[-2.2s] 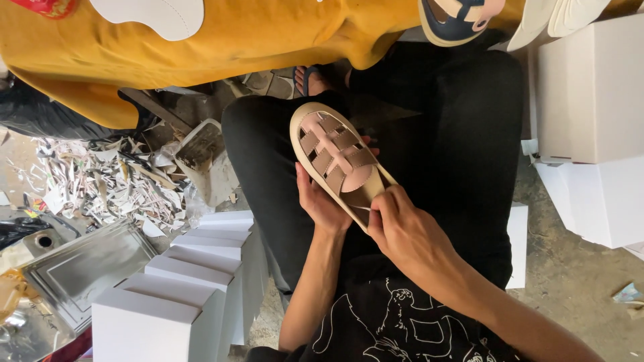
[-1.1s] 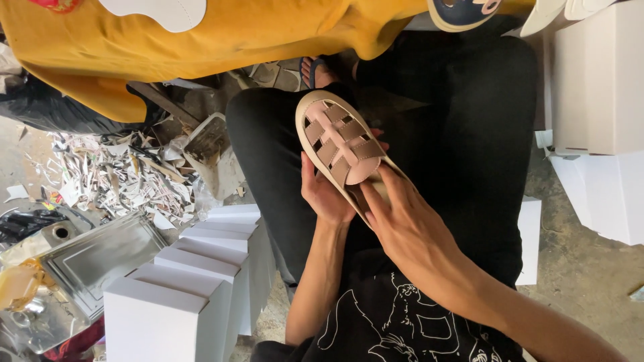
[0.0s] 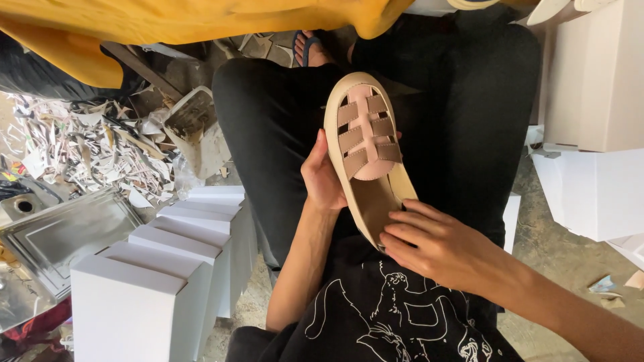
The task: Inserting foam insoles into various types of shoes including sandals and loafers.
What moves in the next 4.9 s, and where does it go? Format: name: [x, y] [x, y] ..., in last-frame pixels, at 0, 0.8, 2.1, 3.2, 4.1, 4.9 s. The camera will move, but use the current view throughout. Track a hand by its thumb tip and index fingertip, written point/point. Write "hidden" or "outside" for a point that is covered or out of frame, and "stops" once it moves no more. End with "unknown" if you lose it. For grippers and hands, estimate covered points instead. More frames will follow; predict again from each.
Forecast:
pink and brown woven shoe with navy heel: [370, 161] [363, 162] [327, 190] [348, 151] [352, 152] [353, 148]
left hand: [322, 129]/[372, 119] [307, 142]/[347, 109] [282, 173]/[317, 126] [306, 158]/[322, 125] [309, 155]/[335, 119] [307, 149]/[348, 115]
right hand: [393, 250]/[385, 241] [407, 221]/[399, 199] [393, 228]/[392, 184] [363, 188]/[374, 161] [366, 189]/[374, 189] [375, 192]/[371, 174]

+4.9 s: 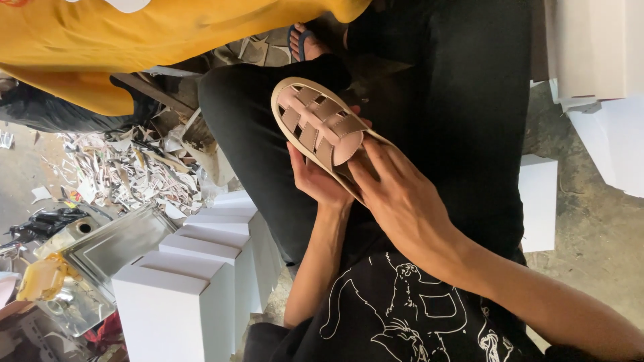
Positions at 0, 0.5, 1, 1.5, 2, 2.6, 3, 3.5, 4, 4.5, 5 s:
pink and brown woven shoe with navy heel: [334, 136] [350, 145] [363, 145] [397, 163] [378, 166] [370, 189] [369, 156] [365, 143] [374, 147] [344, 141] [357, 142]
left hand: [291, 144]/[327, 104] [299, 138]/[335, 104] [311, 132]/[345, 112] [355, 134]/[386, 126] [330, 149]/[364, 135] [309, 169]/[357, 134] [320, 129]/[375, 114] [314, 109]/[365, 105] [327, 109]/[360, 106] [298, 110]/[345, 97] [309, 109]/[350, 99]
right hand: [362, 177]/[353, 160] [385, 189]/[357, 180] [379, 189]/[351, 172] [401, 230]/[394, 233] [403, 233]/[384, 209] [412, 246]/[409, 229] [385, 203]/[364, 187] [343, 150]/[346, 131] [346, 159]/[358, 122] [347, 200]/[328, 175] [357, 185]/[339, 166]

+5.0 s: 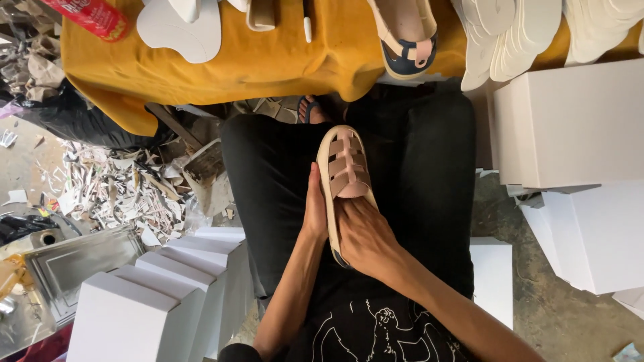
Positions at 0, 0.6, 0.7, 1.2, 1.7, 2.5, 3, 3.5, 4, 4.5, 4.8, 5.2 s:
pink and brown woven shoe with navy heel: [347, 189] [332, 183] [334, 181] [323, 17] outside outside [346, 1] stops
pink and brown woven shoe with navy heel: [404, 32] [404, 32] [404, 32] [404, 32] [404, 32] outside outside outside outside outside outside [428, 64]
white foam insole: hidden hidden hidden outside outside outside outside [410, 107] [444, 134] [508, 177] [518, 181] [477, 190]
left hand: [314, 156]/[346, 156] [286, 139]/[349, 136] [286, 134]/[351, 131] [308, 123]/[331, 107] [353, 101]/[297, 55] [377, 64]/[324, 8] [380, 136]/[344, 103] [373, 105]/[439, 108] [411, 155]/[430, 127] [381, 44]/[443, 43] [413, 43]/[451, 36] [392, 115]/[428, 104]
right hand: [343, 224]/[330, 207] [405, 207]/[385, 177] [394, 261]/[384, 177] [310, 108]/[363, 23] [328, 83]/[366, 28] [399, 62]/[438, 9] outside [385, 212]/[396, 205] [396, 164]/[434, 105] [538, 178]/[475, 151] [541, 177]/[496, 155] [474, 195]/[485, 162]

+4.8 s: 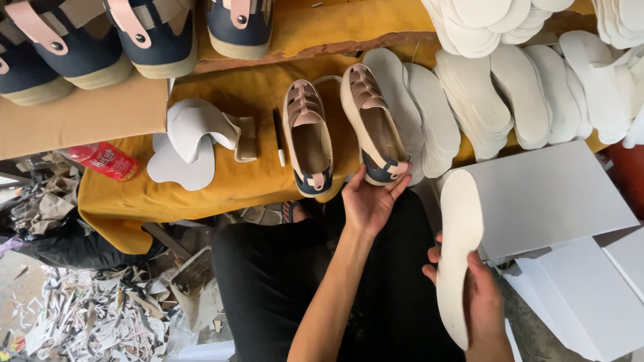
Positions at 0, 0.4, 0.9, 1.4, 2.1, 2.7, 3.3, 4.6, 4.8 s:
pink and brown woven shoe with navy heel: [374, 125] [372, 176] [329, 239] [338, 244] [336, 246] [335, 239] stops
white foam insole: [459, 256] [430, 268] [366, 286] [365, 288] [359, 286] [347, 277] hidden hidden hidden
left hand: [360, 161]/[387, 153] [355, 213]/[382, 201] [319, 254]/[356, 238] [321, 257]/[337, 233] [324, 260]/[339, 236] [327, 248]/[346, 234] [322, 253]/[349, 235] [321, 249]/[351, 235] [325, 250]/[354, 238]
right hand: [474, 251]/[440, 237] [428, 273]/[432, 244] [369, 303]/[381, 275] [358, 300]/[364, 281] [349, 297]/[356, 280] [353, 274]/[353, 275] [349, 268]/[344, 262] [341, 256]/[344, 260] [341, 254]/[347, 262]

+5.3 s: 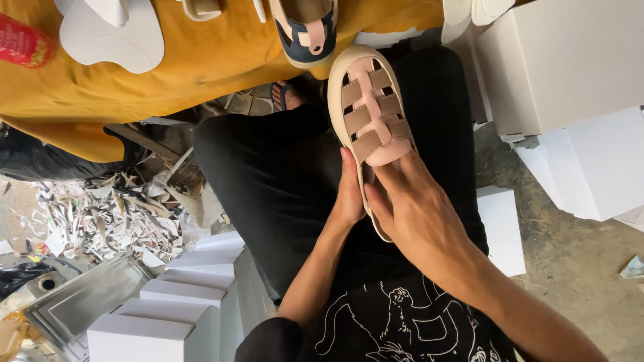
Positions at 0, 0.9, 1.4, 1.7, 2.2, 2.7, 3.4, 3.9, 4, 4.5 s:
pink and brown woven shoe with navy heel: [376, 131] [375, 128] [371, 127] [376, 129] [366, 127] [365, 124] [347, 144] [364, 145] stops
left hand: [344, 142]/[379, 119] [354, 127]/[356, 114] [356, 131]/[351, 112] [363, 131]/[355, 109] [354, 131]/[349, 111] [352, 136]/[350, 114] [327, 157]/[352, 128] [336, 155]/[363, 133] stops
right hand: [363, 186]/[363, 144] [361, 202]/[379, 180] [370, 199]/[387, 165] [363, 201]/[388, 162] [380, 196]/[390, 162] [383, 196]/[390, 165] [384, 212]/[395, 205] [392, 215]/[402, 218] [391, 217]/[402, 219] [385, 218]/[396, 218]

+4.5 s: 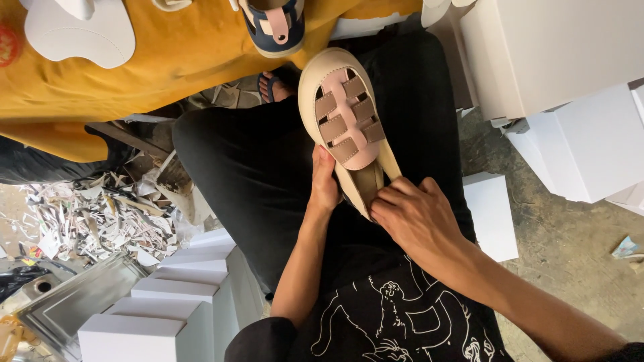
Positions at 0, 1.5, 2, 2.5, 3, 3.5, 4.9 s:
pink and brown woven shoe with navy heel: [351, 134] [356, 133] [374, 135] [370, 126] [363, 121] [360, 123] [360, 127]
white foam insole: [366, 183] [368, 175] [378, 176] hidden hidden hidden hidden
left hand: [323, 145]/[343, 123] [338, 139]/[347, 111] [349, 130]/[375, 121] [342, 130]/[370, 121] [334, 119]/[360, 112] [335, 120]/[361, 119] [350, 111]/[355, 104]
right hand: [370, 208]/[381, 207] [365, 211]/[377, 209] [360, 233]/[381, 226] [360, 166]/[361, 145] [355, 160]/[355, 139] [358, 163]/[356, 150] [344, 149]/[341, 126]

